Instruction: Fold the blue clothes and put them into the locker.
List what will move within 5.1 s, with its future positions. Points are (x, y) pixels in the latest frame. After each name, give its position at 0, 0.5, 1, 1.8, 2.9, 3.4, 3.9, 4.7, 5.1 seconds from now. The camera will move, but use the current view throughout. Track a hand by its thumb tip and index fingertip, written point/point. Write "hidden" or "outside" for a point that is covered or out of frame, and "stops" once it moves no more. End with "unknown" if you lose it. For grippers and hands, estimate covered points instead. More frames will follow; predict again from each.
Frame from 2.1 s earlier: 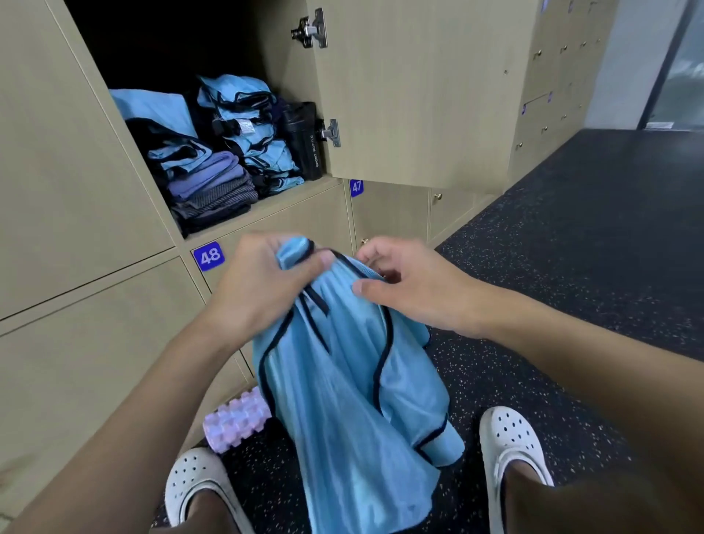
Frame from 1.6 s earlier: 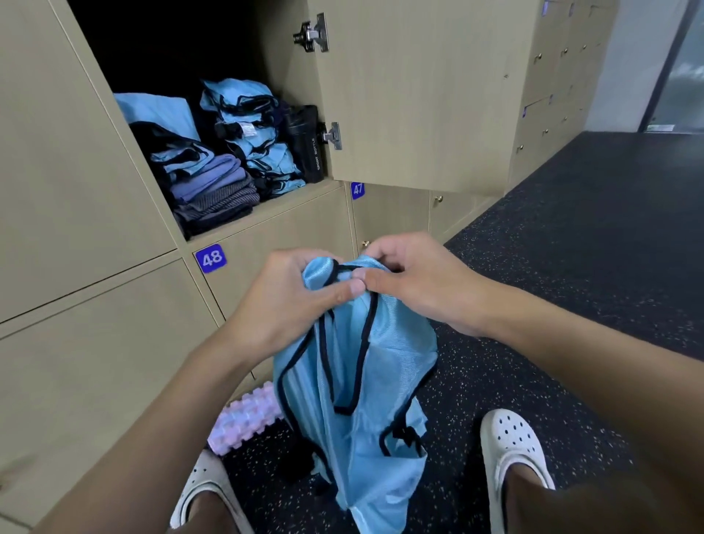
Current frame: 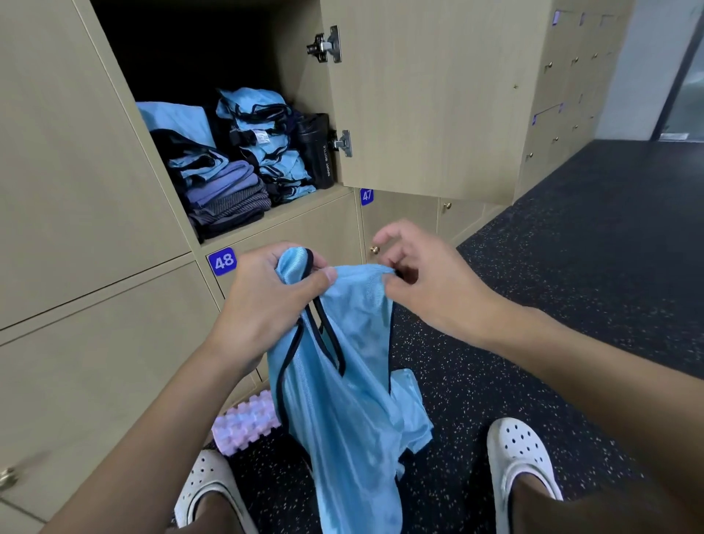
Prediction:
light blue vest with black trim: (343, 391) (359, 396) (341, 392) (350, 411) (350, 393) (367, 397) (381, 383) (375, 370) (370, 354)
left hand: (336, 271)/(326, 271) (340, 287)/(306, 299) (340, 269)/(306, 294) (388, 306)/(367, 292) (328, 257)/(325, 258) (355, 266)/(343, 265) (362, 280)/(344, 283) (329, 226)/(285, 188) (312, 221)/(263, 170)
right hand: (384, 279)/(370, 246) (381, 282)/(368, 273) (369, 301)/(366, 287) (385, 293)/(356, 266) (386, 259)/(389, 274) (355, 290)/(346, 295) (370, 252)/(364, 265) (375, 226)/(394, 195) (361, 291)/(370, 201)

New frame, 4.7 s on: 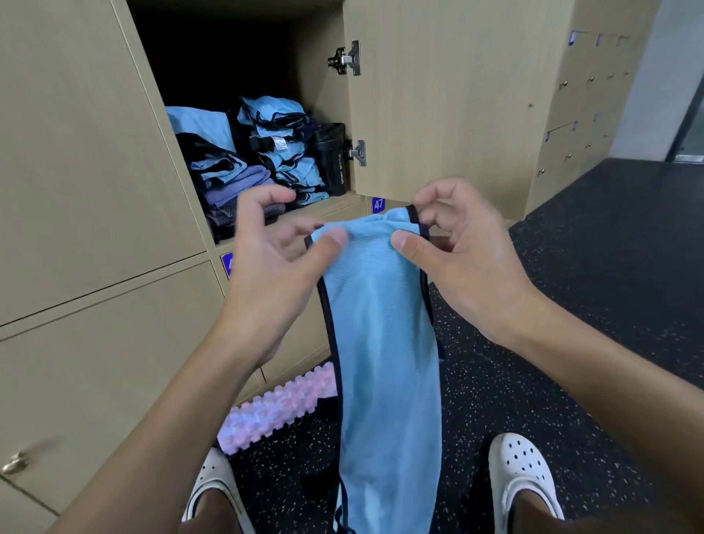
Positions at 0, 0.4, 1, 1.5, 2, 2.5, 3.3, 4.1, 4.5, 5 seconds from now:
light blue vest with black trim: (385, 374) (380, 359) (377, 375) (380, 372) (385, 360) (383, 369) (377, 376) (405, 394) (354, 348) (359, 358)
left hand: (347, 234)/(307, 196) (331, 228)/(287, 178) (348, 243)/(272, 197) (360, 255)/(290, 190) (369, 269)/(287, 209) (345, 257)/(304, 232) (348, 284)/(344, 289) (383, 302)/(361, 284) (367, 247)/(350, 259) (316, 232)/(313, 239)
right hand: (391, 235)/(411, 207) (374, 298)/(386, 211) (373, 302)/(389, 195) (378, 295)/(400, 196) (380, 284)/(406, 189) (387, 281)/(398, 206) (383, 283)/(392, 282) (393, 296)/(400, 292) (366, 318)/(338, 276) (347, 328)/(352, 241)

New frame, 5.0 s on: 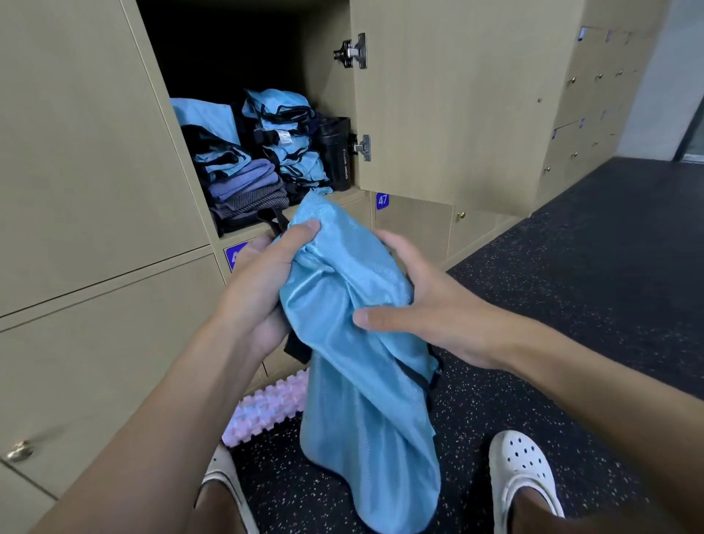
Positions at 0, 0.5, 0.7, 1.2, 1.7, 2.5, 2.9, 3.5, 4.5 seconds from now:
light blue vest with black trim: (363, 352) (382, 347) (368, 335) (379, 304) (354, 212) (232, 47) (263, 48) (274, 70) (276, 62)
left hand: (321, 225)/(317, 233) (391, 286)/(303, 207) (379, 263)/(287, 190) (398, 283)/(312, 188) (378, 264)/(320, 182) (288, 152)/(274, 125) (291, 112)/(266, 59) (269, 94)/(258, 73) (276, 93)/(263, 78)
right hand: (352, 322)/(358, 235) (375, 268)/(388, 213) (371, 322)/(361, 246) (380, 264)/(385, 232) (370, 308)/(368, 195) (290, 134)/(288, 108) (296, 90)/(297, 77) (277, 92)/(276, 74) (286, 97)/(286, 72)

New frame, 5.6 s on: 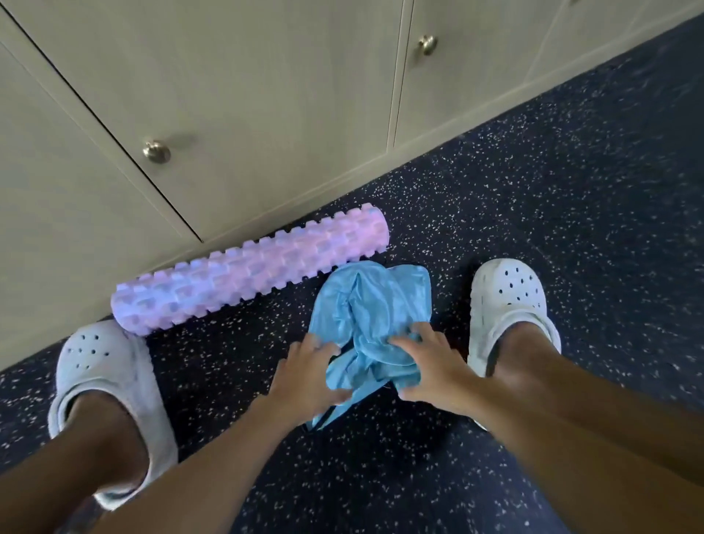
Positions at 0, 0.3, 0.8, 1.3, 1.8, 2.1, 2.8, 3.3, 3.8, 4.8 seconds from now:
light blue vest with black trim: (366, 328) (364, 335) (355, 335) (354, 331) (400, 320) hidden hidden hidden hidden hidden
left hand: (351, 390)/(338, 349) (314, 350)/(316, 363) (287, 325)/(287, 307) (336, 333)/(333, 340) (396, 175)/(402, 115) unknown
right hand: (398, 388)/(387, 339) (421, 318)/(409, 325) (409, 302)/(401, 294) (413, 353)/(418, 359) (421, 102)/(421, 137) unknown

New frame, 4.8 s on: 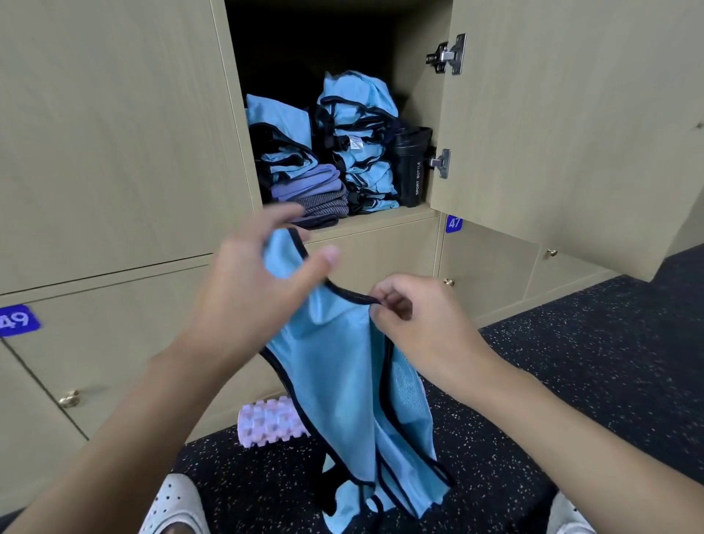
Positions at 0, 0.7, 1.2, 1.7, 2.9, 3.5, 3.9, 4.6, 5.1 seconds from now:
light blue vest with black trim: (354, 385) (332, 379) (341, 400) (360, 433) (362, 410) (354, 411) (345, 438) (347, 429) (369, 443)
left hand: (335, 245)/(309, 218) (278, 249)/(239, 275) (349, 298)/(315, 316) (391, 365)/(395, 344) (370, 307)/(355, 320) (339, 287)/(330, 287) (406, 342)/(402, 321) (360, 307)/(366, 316) (342, 308)/(367, 260)
right hand: (372, 306)/(363, 310) (381, 302)/(380, 307) (359, 326)/(366, 326) (367, 349)/(370, 347) (396, 292)/(417, 302) (398, 288)/(405, 298) (411, 317)/(371, 306) (396, 316)/(404, 326) (387, 334)/(389, 358)

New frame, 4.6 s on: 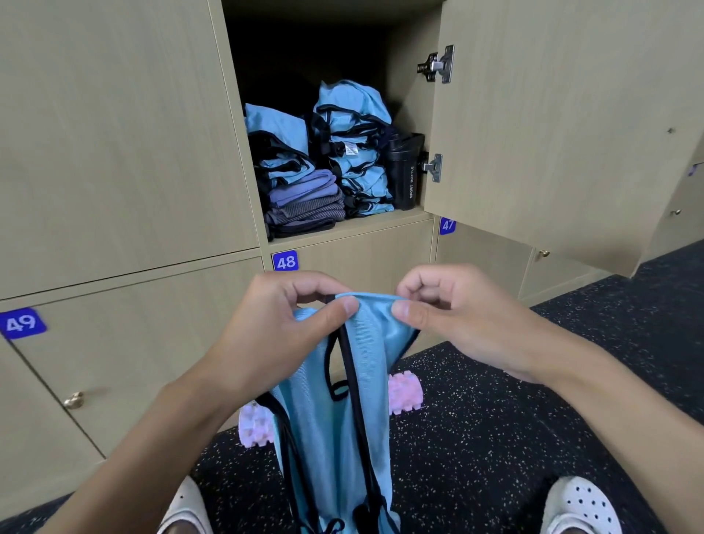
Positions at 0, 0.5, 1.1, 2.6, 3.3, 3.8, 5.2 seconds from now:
light blue vest with black trim: (343, 413) (363, 423) (372, 429) (383, 377) (385, 389) (387, 374) (394, 401)
left hand: (355, 301)/(360, 309) (338, 303)/(360, 258) (371, 313)/(370, 287) (334, 265)/(296, 224) (392, 310)/(331, 243) (381, 309)/(324, 235) (352, 297)/(307, 254)
right hand: (388, 309)/(396, 318) (379, 323)/(381, 344) (379, 311)/(378, 332) (376, 318)/(408, 217) (401, 306)/(414, 218) (407, 304)/(429, 220) (382, 325)/(409, 229)

